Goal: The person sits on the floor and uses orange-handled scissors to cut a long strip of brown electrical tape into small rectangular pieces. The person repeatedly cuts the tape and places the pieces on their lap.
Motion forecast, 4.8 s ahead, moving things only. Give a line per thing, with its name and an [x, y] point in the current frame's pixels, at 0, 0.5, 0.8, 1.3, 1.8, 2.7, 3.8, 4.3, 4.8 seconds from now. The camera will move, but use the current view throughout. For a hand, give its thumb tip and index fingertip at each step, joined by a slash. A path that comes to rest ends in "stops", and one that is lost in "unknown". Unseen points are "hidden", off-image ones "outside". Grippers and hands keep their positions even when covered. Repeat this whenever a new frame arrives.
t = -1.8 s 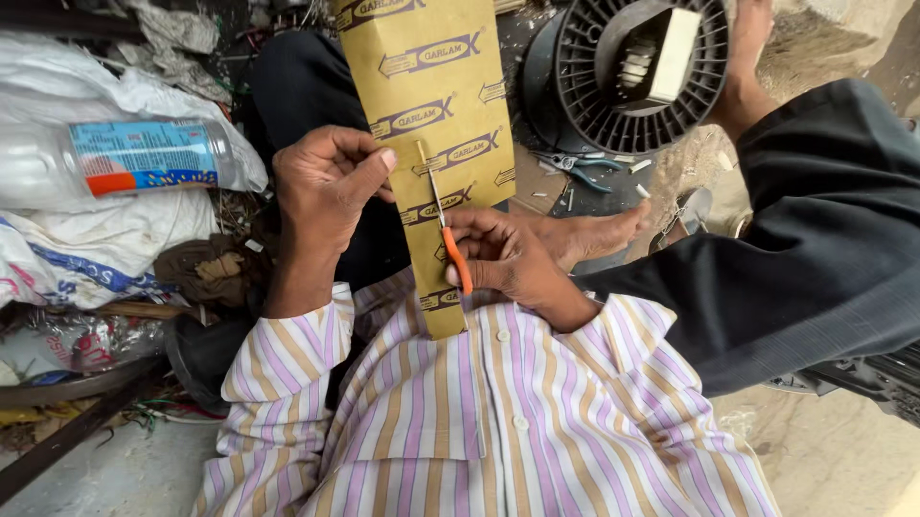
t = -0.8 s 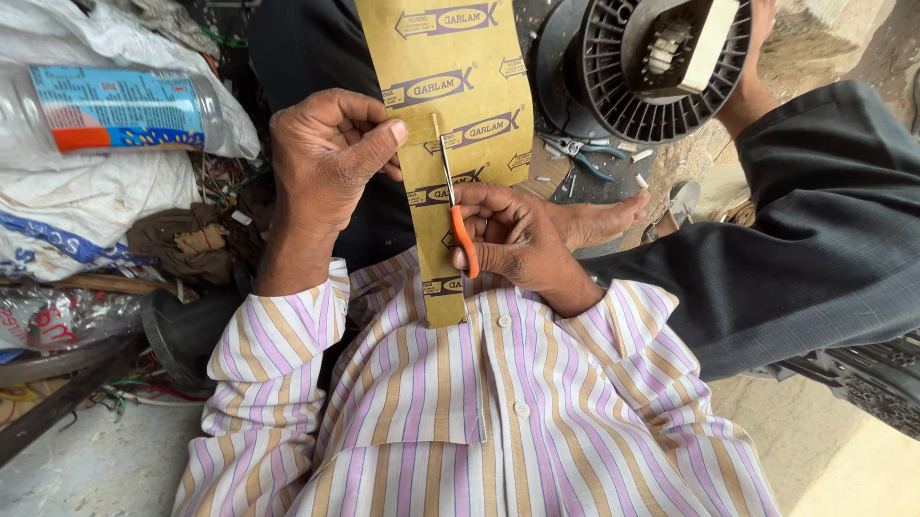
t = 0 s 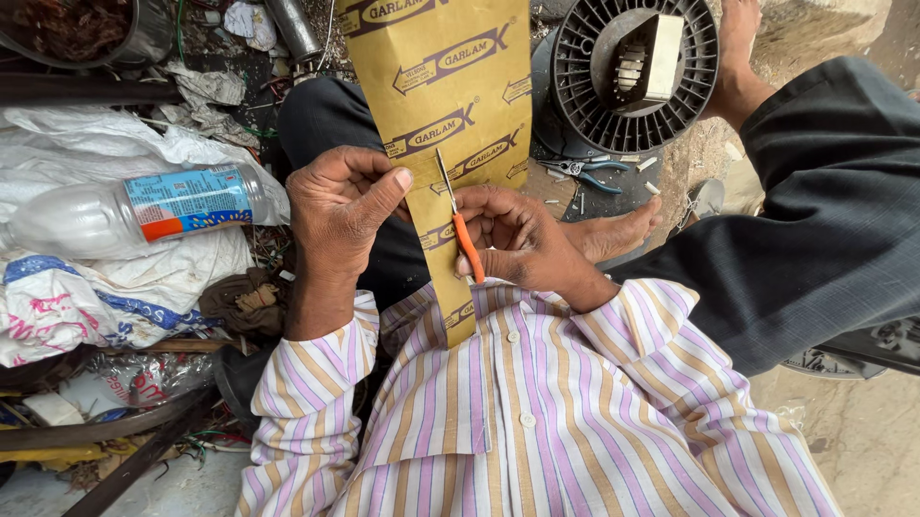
orange-handled scissors: [460, 225] [464, 236] [477, 229] [487, 220] [488, 217] [446, 230] [437, 192] [462, 218] [452, 194]
yellow-brown printed insulation sheet: [448, 93] [450, 91] [463, 70] [474, 97] [450, 109] [416, 126] [427, 82] [438, 84] [441, 95]
small yellow-brown rectangular piece: [421, 167] [406, 128] [433, 115] [437, 114] [418, 129] [391, 151] [405, 166] [421, 166] [405, 137]
left hand: [402, 173]/[394, 167] [389, 128]/[384, 117] [410, 112]/[402, 101] [414, 107]/[410, 100] unknown
right hand: [464, 265]/[446, 205] [476, 273]/[457, 213] [484, 268]/[469, 203] [492, 257]/[477, 199] [488, 257]/[475, 199] [451, 252]/[434, 217] [461, 265]/[440, 208] [470, 256]/[449, 200] [472, 269]/[452, 211]

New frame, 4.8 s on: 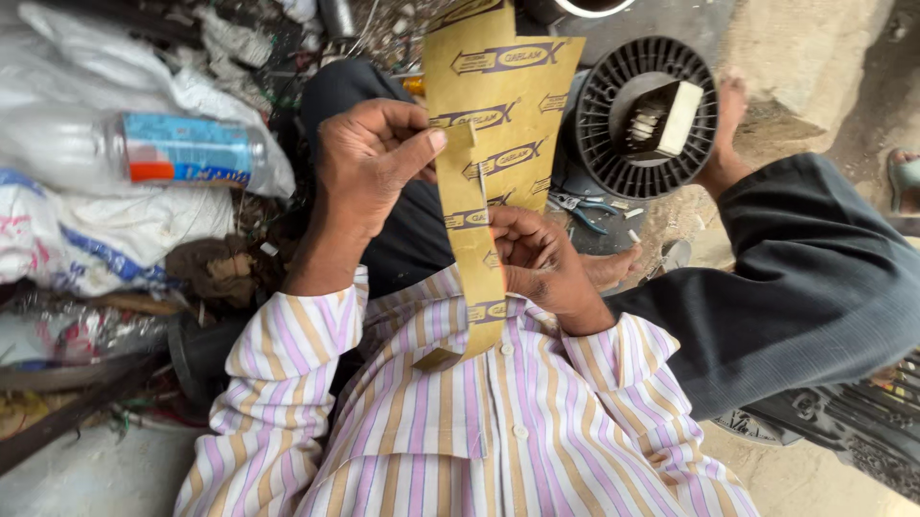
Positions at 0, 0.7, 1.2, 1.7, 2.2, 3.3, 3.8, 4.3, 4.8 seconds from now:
orange-handled scissors: [484, 201] [509, 242] [508, 239] [494, 231] [477, 229] [411, 192] [423, 171] [453, 208] [455, 201]
yellow-brown printed insulation sheet: [500, 108] [529, 105] [523, 113] [501, 135] [473, 133] [420, 117] [446, 105] [458, 102] [445, 111]
long narrow yellow-brown strip: [483, 287] [490, 277] [488, 280] [475, 270] [461, 266] [418, 258] [435, 250] [445, 252] [448, 267]
small yellow-brown rectangular piece: [457, 138] [488, 138] [483, 144] [466, 140] [439, 145] [369, 139] [391, 137] [412, 142] [422, 155]
left hand: [436, 136]/[431, 125] [470, 131]/[463, 125] [464, 135]/[455, 128] [449, 127]/[438, 124] [421, 137]/[413, 134] [348, 136]/[337, 132] [369, 133]/[358, 129] [391, 138]/[380, 133] [400, 152]/[393, 148]
right hand: [492, 274]/[478, 217] [514, 276]/[497, 215] [510, 273]/[493, 215] [495, 265]/[483, 209] [477, 261]/[466, 213] [430, 257]/[407, 202] [446, 250]/[422, 191] [459, 248]/[438, 186] [463, 244]/[443, 183]

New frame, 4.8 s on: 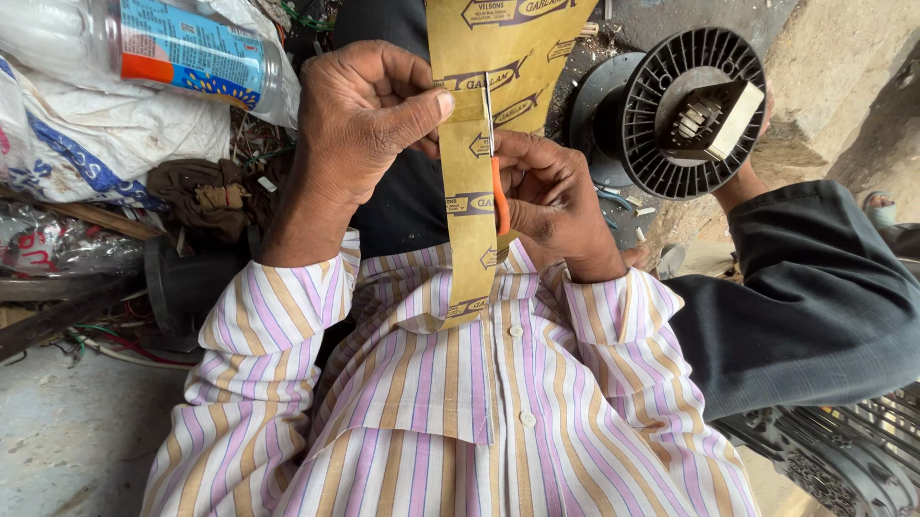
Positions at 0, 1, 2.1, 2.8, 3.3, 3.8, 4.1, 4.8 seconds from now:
orange-handled scissors: [494, 165] [514, 123] hidden [519, 108] [522, 163] [525, 182] [534, 188] [535, 187]
yellow-brown printed insulation sheet: [506, 57] [539, 54] [521, 27] [524, 10] [532, 1] outside outside outside
long narrow yellow-brown strip: [471, 237] [504, 229] [509, 235] [510, 241] [493, 248] [511, 272] stops
small yellow-brown rectangular piece: [467, 105] [497, 58] [489, 64] [501, 86] [499, 101] [529, 40] [539, 45] [532, 52]
left hand: [444, 96]/[435, 89] [474, 40]/[466, 28] [468, 50]/[455, 43] [481, 74]/[471, 60] [480, 88]/[474, 72] [509, 24]/outside [517, 29]/[512, 7] [514, 34]/[507, 12]
right hand: [496, 214]/[482, 142] [513, 223]/[504, 151] [491, 218]/[487, 147] [511, 211]/[502, 139] [521, 207]/[512, 132] [520, 231]/[513, 160] [531, 224]/[522, 151] [533, 235]/[519, 154]

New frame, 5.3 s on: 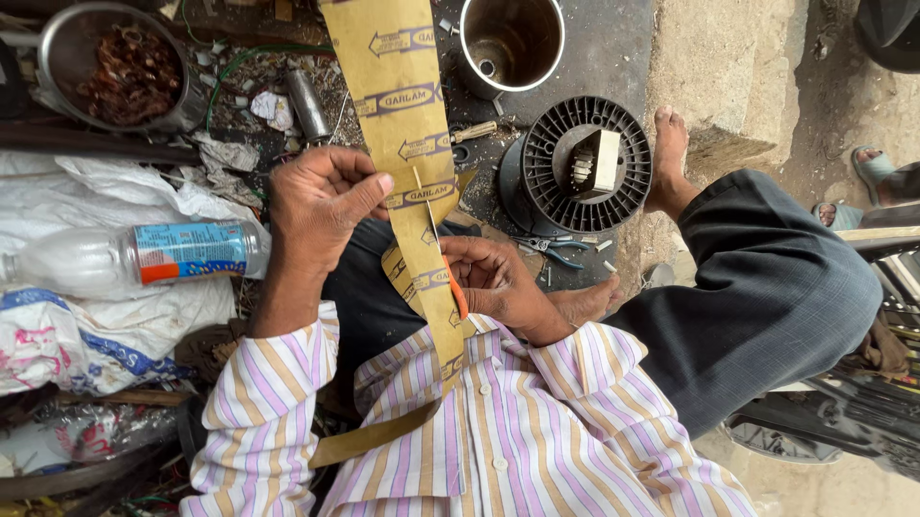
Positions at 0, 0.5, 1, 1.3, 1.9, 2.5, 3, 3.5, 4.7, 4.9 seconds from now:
orange-handled scissors: [447, 270] [444, 264] [449, 259] [448, 257] [452, 233] [449, 229] [446, 233] [445, 228] [451, 228] [460, 230]
yellow-brown printed insulation sheet: [398, 101] [395, 107] [415, 124] [419, 118] [424, 116] [424, 119] [421, 132] [423, 134] [438, 148] [452, 153]
long narrow yellow-brown strip: [447, 337] [450, 334] [454, 349] [456, 355] [480, 338] [481, 339] [480, 345] [488, 343] [505, 350] [512, 350]
small yellow-brown rectangular piece: [404, 181] [404, 183] [417, 205] [421, 212] [421, 176] [419, 176] [415, 181] [420, 199] [419, 177] [432, 182]
left hand: [384, 176]/[376, 167] [389, 183]/[381, 174] [398, 201]/[392, 194] [402, 209]/[398, 203] [401, 174]/[395, 166] [401, 175]/[394, 171] [395, 175]/[388, 172] [398, 195]/[393, 190] [399, 185]/[397, 176] [412, 182]/[408, 175]
right hand: [453, 299]/[434, 245] [449, 297]/[431, 245] [454, 291]/[437, 240] [453, 288]/[435, 239] [463, 298]/[448, 251] [467, 300]/[449, 252] [468, 303]/[448, 253] [458, 301]/[445, 254] [466, 306]/[455, 258] [470, 307]/[458, 259]

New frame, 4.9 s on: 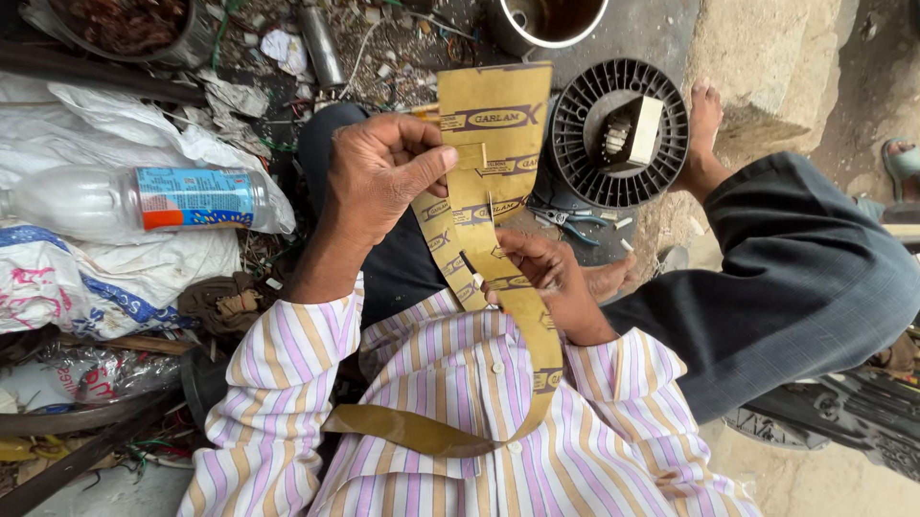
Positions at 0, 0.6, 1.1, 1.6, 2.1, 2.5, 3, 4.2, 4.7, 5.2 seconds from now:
orange-handled scissors: [492, 210] [501, 206] [494, 214] [498, 208] [498, 214] [500, 243] [505, 242] hidden [470, 194] [470, 194]
yellow-brown printed insulation sheet: [496, 126] [508, 137] [502, 145] [503, 155] [507, 173] [512, 180] [488, 161] [508, 148] stops
long narrow yellow-brown strip: [540, 342] [547, 345] [541, 357] [551, 353] [534, 361] [523, 362] [498, 373] [509, 270] [597, 180] [478, 198]
small yellow-brown rectangular piece: [470, 157] [482, 162] [479, 171] [480, 188] [479, 203] [483, 219] [489, 233] hidden hidden [393, 232]
left hand: [450, 154]/[445, 146] [460, 157]/[453, 154] [459, 162]/[451, 156] [462, 181]/[457, 178] [464, 203]/[459, 200] [467, 217]/[464, 212] [468, 230]/[467, 225] [497, 79]/[496, 64] [479, 306]/[480, 304] [389, 218]/[383, 207]
right hand: [496, 292]/[486, 240] [499, 290]/[494, 233] [500, 282]/[494, 229] [496, 289]/[492, 229] [502, 281]/[497, 231] [496, 277]/[498, 227] [495, 276]/[501, 221] [515, 273]/[475, 242] [647, 109]/[635, 102] [556, 119]/[546, 116]

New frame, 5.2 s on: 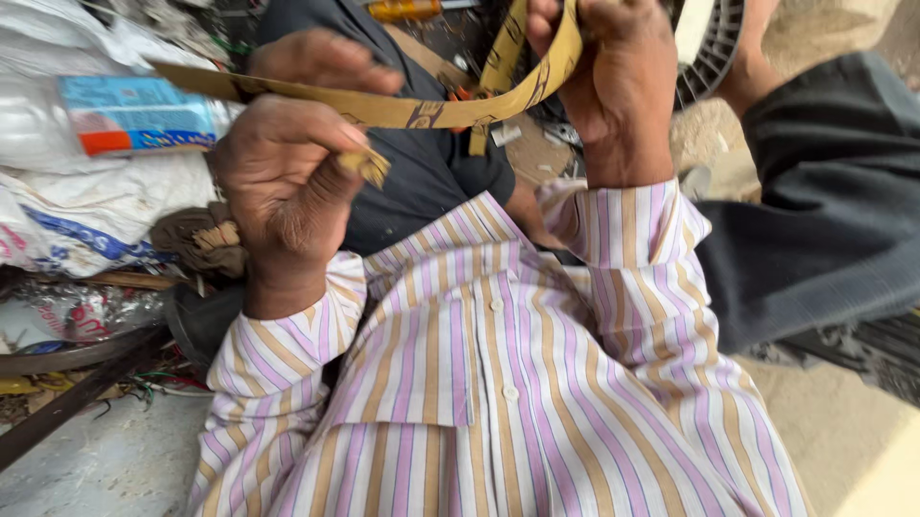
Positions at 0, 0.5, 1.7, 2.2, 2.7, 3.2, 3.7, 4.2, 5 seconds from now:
orange-handled scissors: [457, 98] [457, 98] [457, 98] [457, 98] [457, 98] [457, 98] [457, 98] [463, 135] [473, 190]
long narrow yellow-brown strip: [482, 109] [564, 55] [570, 40] [570, 34] [554, 47] [539, 52] [458, 61] [462, 83] [465, 47]
small yellow-brown rectangular piece: [365, 167] [349, 138] [412, 121] [412, 117] [417, 123] [421, 121] [353, 132] [360, 141] [354, 114]
left hand: [358, 147]/[350, 130] [349, 149]/[346, 133] [402, 119]/[396, 106] [406, 115]/[397, 101] [408, 118]/[403, 105] [409, 119]/[404, 108] [345, 124]/[339, 118] [345, 133]/[340, 127] [344, 114]/[336, 104]
right hand: outside [503, 62]/[477, 65] [432, 135]/[429, 115] [437, 126]/[432, 107] [442, 128]/[440, 111] [449, 128]/[441, 114] [502, 108]/[512, 104] [495, 117]/[490, 106] [477, 208]/[466, 160]

